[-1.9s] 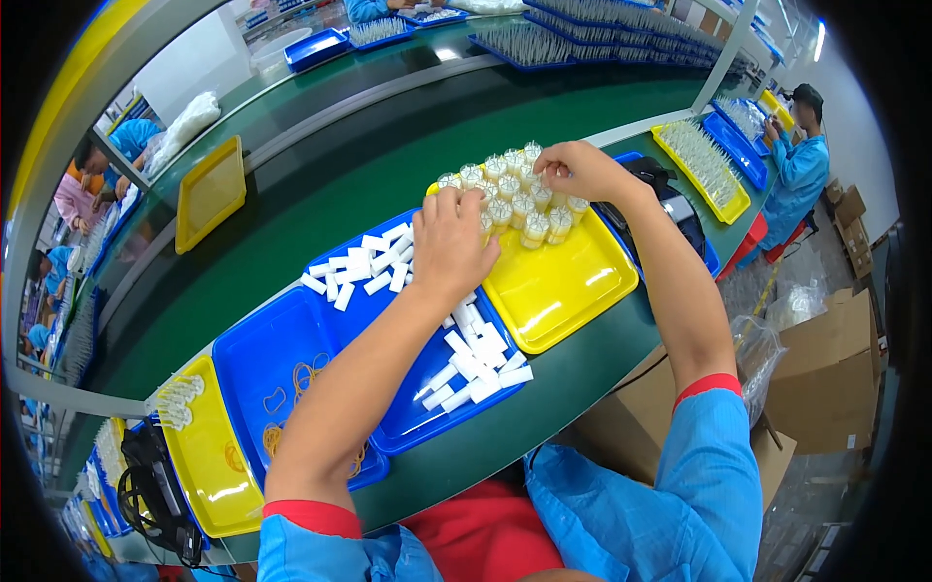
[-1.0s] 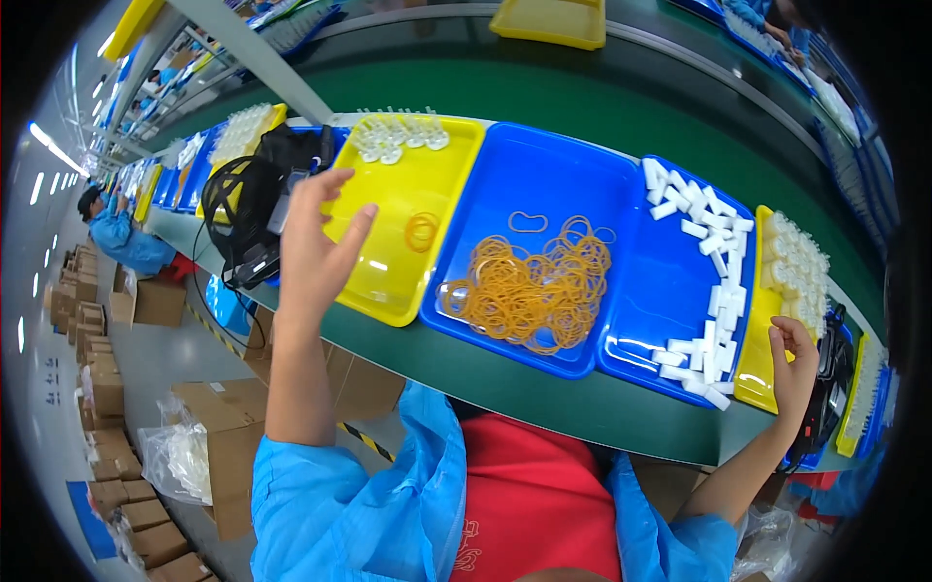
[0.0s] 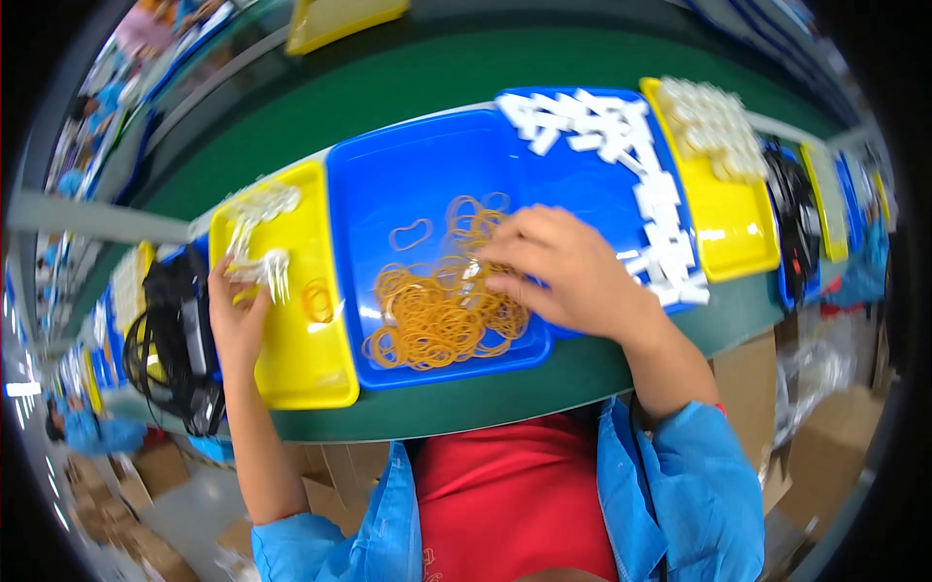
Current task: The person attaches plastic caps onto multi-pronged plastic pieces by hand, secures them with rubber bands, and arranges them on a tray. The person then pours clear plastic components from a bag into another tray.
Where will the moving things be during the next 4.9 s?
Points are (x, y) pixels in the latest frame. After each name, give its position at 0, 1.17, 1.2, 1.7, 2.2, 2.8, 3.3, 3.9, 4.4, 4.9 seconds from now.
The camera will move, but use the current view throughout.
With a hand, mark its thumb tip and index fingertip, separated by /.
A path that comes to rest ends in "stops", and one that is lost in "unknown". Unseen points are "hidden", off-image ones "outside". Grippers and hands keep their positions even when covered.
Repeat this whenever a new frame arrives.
white multi-pronged plastic piece: (245, 272) (468, 236) (469, 237) (488, 255) (486, 253) (486, 255) (501, 251) (495, 251) (490, 241) (490, 241)
white plastic cap: hidden (564, 221) (560, 223) (550, 235) (532, 233) (523, 246) (518, 239) (495, 249) (480, 234) (483, 235)
white plastic cap: hidden hidden hidden hidden hidden hidden hidden hidden (581, 242) (568, 225)
white multi-pronged plastic piece: (277, 274) (310, 280) stops
left hand: (264, 290)/(235, 255) (471, 251)/(449, 219) (471, 251)/(448, 220) (488, 270)/(475, 252) (485, 264)/(476, 250) (487, 267)/(479, 250) (489, 273)/(493, 235) (488, 268)/(477, 248) (475, 257)/(464, 226) (479, 268)/(465, 228)
right hand: (498, 287)/(491, 258) (561, 225)/(557, 216) (563, 227)/(560, 218) (567, 232)/(558, 226) (555, 240)/(540, 229) (547, 246)/(538, 232) (539, 244)/(533, 228) (569, 247)/(567, 213) (580, 254)/(577, 240) (581, 232)/(585, 212)

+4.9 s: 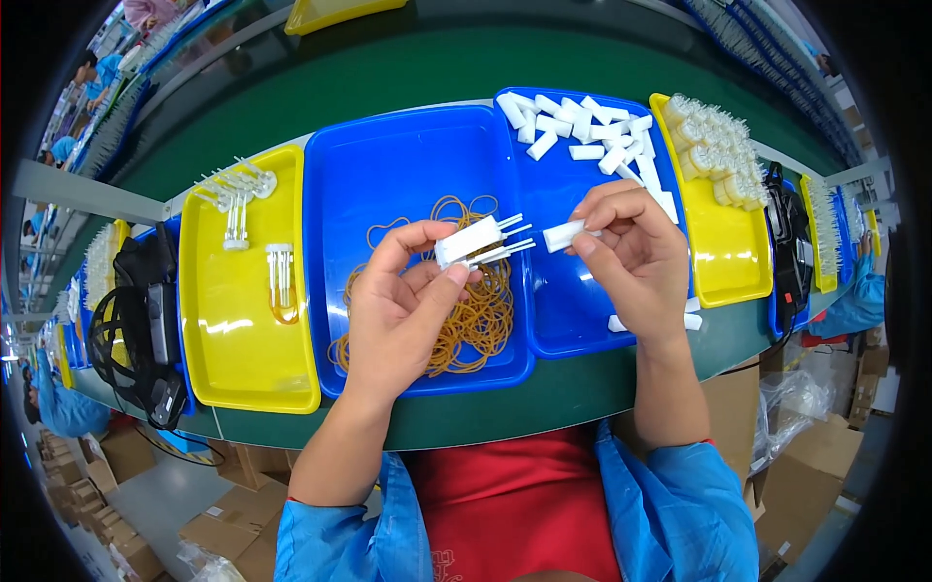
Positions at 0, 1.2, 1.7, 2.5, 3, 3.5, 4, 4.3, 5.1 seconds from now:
white multi-pronged plastic piece: (478, 246) (479, 249) (496, 258) (507, 263) (500, 257) (475, 242) (461, 235) (474, 240) (485, 251)
white plastic cap: (470, 239) (478, 242) (500, 241) (512, 242) (502, 237) hidden hidden hidden hidden
white plastic cap: (565, 236) (553, 235) (508, 271) (521, 274) (513, 267) hidden hidden hidden hidden
white plastic cap: hidden hidden hidden hidden hidden (624, 244) (568, 258) (558, 241) (563, 225)
left hand: (463, 275)/(451, 230) (474, 275)/(459, 235) (494, 288)/(475, 240) (500, 299)/(487, 242) (494, 290)/(481, 238) (456, 265)/(450, 221) (437, 249)/(431, 213) (448, 255)/(446, 224) (473, 276)/(466, 239)
right hand: (578, 245)/(585, 224) (568, 246)/(559, 226) (528, 284)/(514, 268) (530, 293)/(526, 269) (532, 288)/(525, 257) (621, 238)/(610, 209) (567, 245)/(558, 223) (567, 243)/(560, 216) (585, 230)/(567, 230)

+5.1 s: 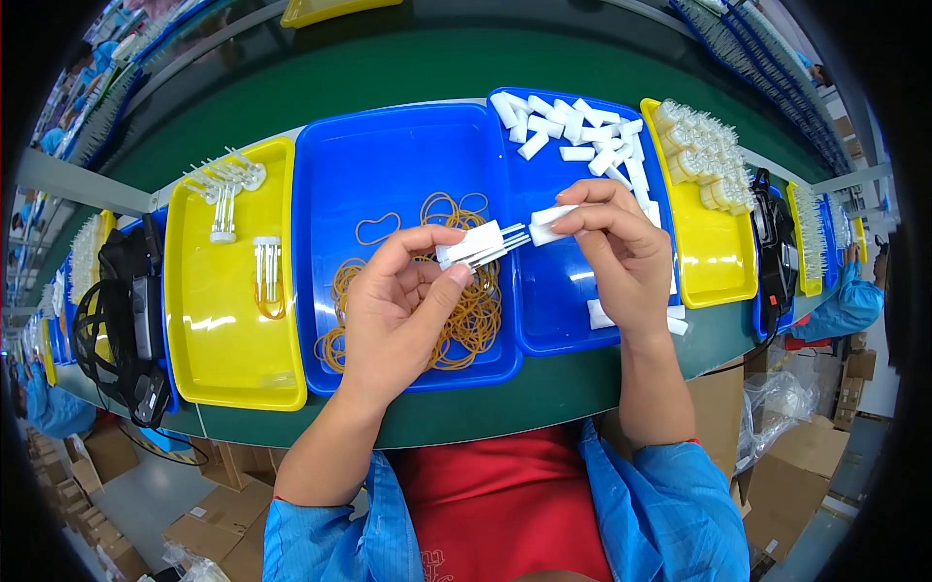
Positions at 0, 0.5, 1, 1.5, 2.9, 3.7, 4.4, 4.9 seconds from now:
white multi-pronged plastic piece: (476, 247) (477, 247) (483, 250) (487, 255) (464, 232) (465, 236) (467, 239) (472, 241)
white plastic cap: (553, 224) (540, 239) (506, 255) (498, 264) hidden hidden hidden hidden
white plastic cap: hidden hidden hidden hidden (548, 262) (545, 233) stops
left hand: (463, 272)/(457, 235) (465, 271)/(459, 232) (475, 281)/(468, 235) (489, 287)/(479, 228) (432, 246)/(435, 219) (444, 253)/(437, 224) (447, 257)/(437, 227) (450, 260)/(440, 230)
right hand: (575, 229)/(558, 228) (571, 248)/(547, 239) (541, 263)/(521, 254) (515, 282)/(501, 259) (546, 278)/(541, 252) (561, 249)/(559, 226) (569, 239)/(561, 221) (574, 236)/(553, 226)

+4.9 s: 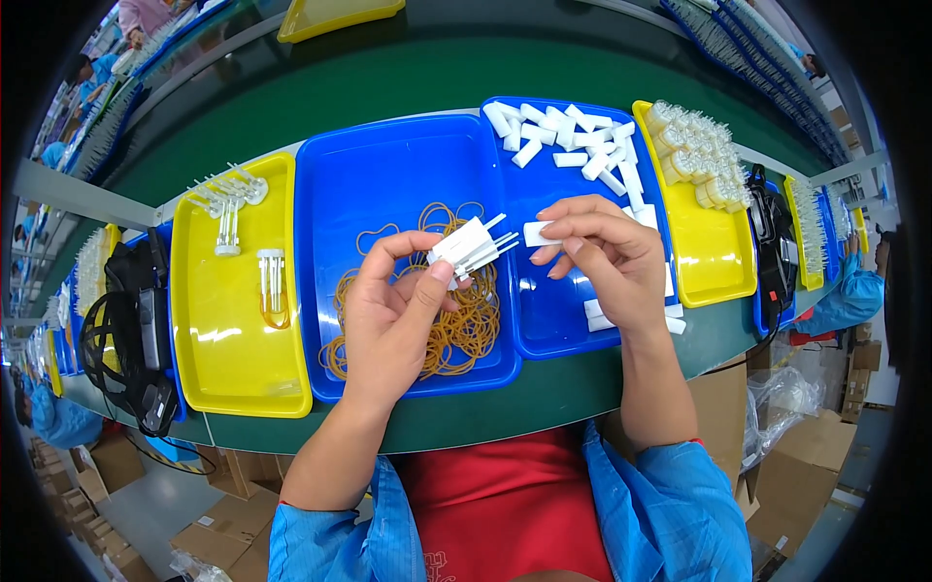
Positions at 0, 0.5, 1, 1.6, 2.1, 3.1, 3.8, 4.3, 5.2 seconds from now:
white multi-pronged plastic piece: (467, 249) (471, 253) (472, 254) (480, 258) (482, 265) (466, 246) stops
white plastic cap: (542, 233) (537, 235) (545, 232) (512, 259) (494, 274) hidden hidden hidden hidden
white plastic cap: hidden hidden hidden hidden hidden (548, 261) (544, 243) (554, 236) (564, 254)
left hand: (447, 268)/(436, 239) (451, 270)/(442, 244) (454, 271)/(442, 243) (460, 272)/(451, 253) (484, 294)/(467, 245) (454, 274)/(441, 236) stops
right hand: (568, 240)/(546, 231) (558, 243)/(545, 230) (560, 246)/(540, 229) (532, 271)/(518, 259) (512, 287)/(502, 265) (553, 283)/(558, 268) (565, 237)/(555, 226) (563, 247)/(560, 213) (574, 261)/(573, 244)

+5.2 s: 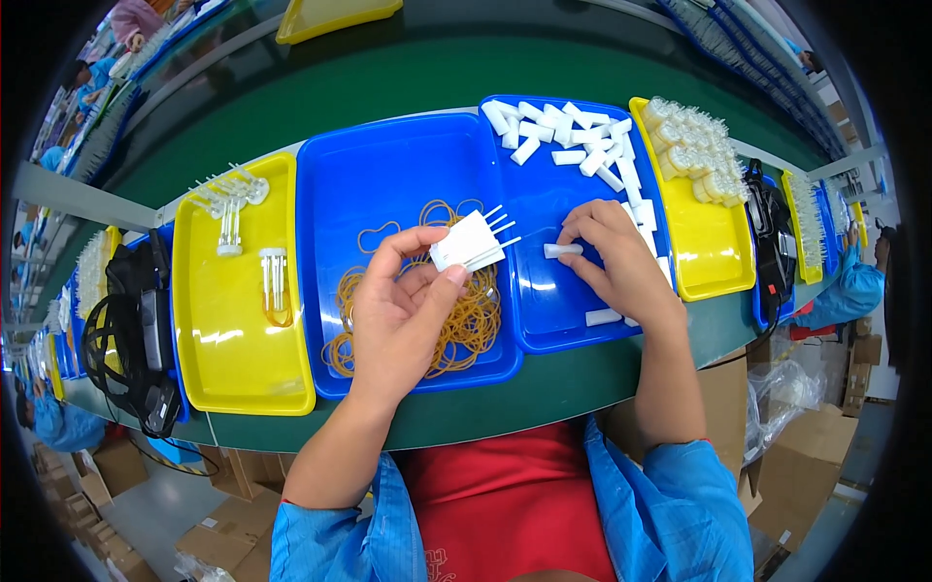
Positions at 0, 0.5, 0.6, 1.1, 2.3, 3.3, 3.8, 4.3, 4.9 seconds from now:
white multi-pronged plastic piece: (469, 244) (470, 245) (470, 245) (478, 247) (483, 249) (487, 254) (492, 261) (492, 263) (478, 276)
white plastic cap: (562, 250) (540, 247) (536, 241) (538, 248) (536, 240) (520, 258) (509, 276) hidden hidden
left hand: (458, 271)/(444, 234) (465, 273)/(446, 235) (465, 274)/(446, 235) (466, 277)/(451, 237) (467, 276)/(452, 242) (476, 281)/(458, 248) (476, 282)/(463, 250) (457, 269)/(472, 241) (488, 312)/(463, 223)
right hand: (572, 256)/(571, 240) (559, 257)/(552, 238) (558, 251)/(550, 232) (552, 258)/(540, 233) (550, 250)/(539, 232) (533, 273)/(519, 253) (515, 291)/(501, 266) (506, 301)/(515, 198) (468, 313)/(466, 256)

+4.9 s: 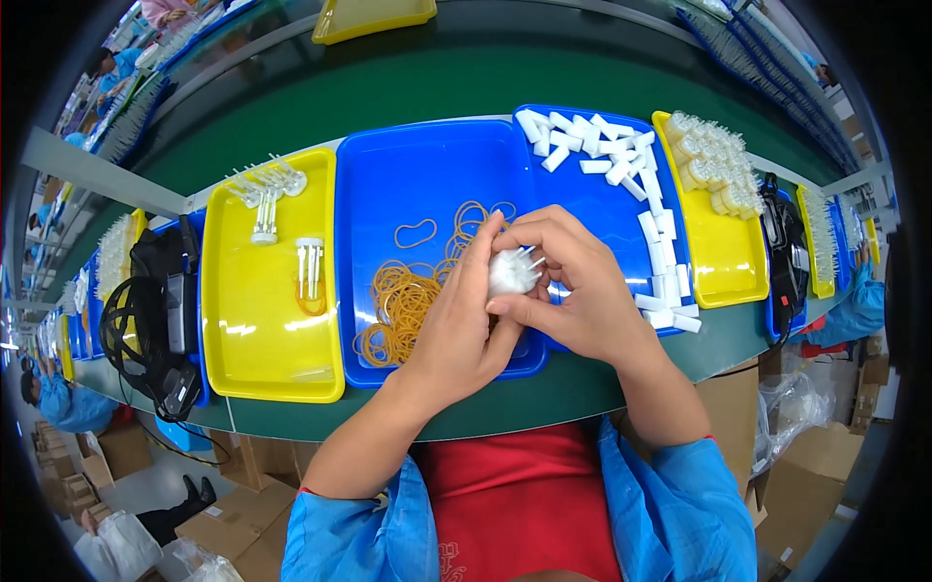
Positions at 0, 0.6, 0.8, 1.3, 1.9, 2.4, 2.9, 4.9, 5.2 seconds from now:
white multi-pronged plastic piece: (511, 272) (413, 248) (298, 262) (336, 297) (305, 301) (236, 309) hidden (240, 336) (240, 336)
clear plastic bag of components: (794, 407) (794, 407) (794, 407) (794, 407) (794, 407) (794, 407) (794, 407) (840, 335) (731, 307)
left hand: (517, 308)/(499, 221) (442, 266)/(427, 231) (344, 260)/(335, 232) (363, 295)/(354, 279) (302, 293)/(294, 276) (249, 293)/(220, 277) (223, 299)/(175, 288) (746, 471)/(756, 315) (695, 446)/(710, 350)
right hand: (500, 306)/(501, 252) (493, 250)/(485, 222) (450, 256)/(439, 247) (527, 196)/(513, 171) (476, 295)/(462, 281) (438, 280)/(433, 264) (765, 335)/(785, 322) unknown

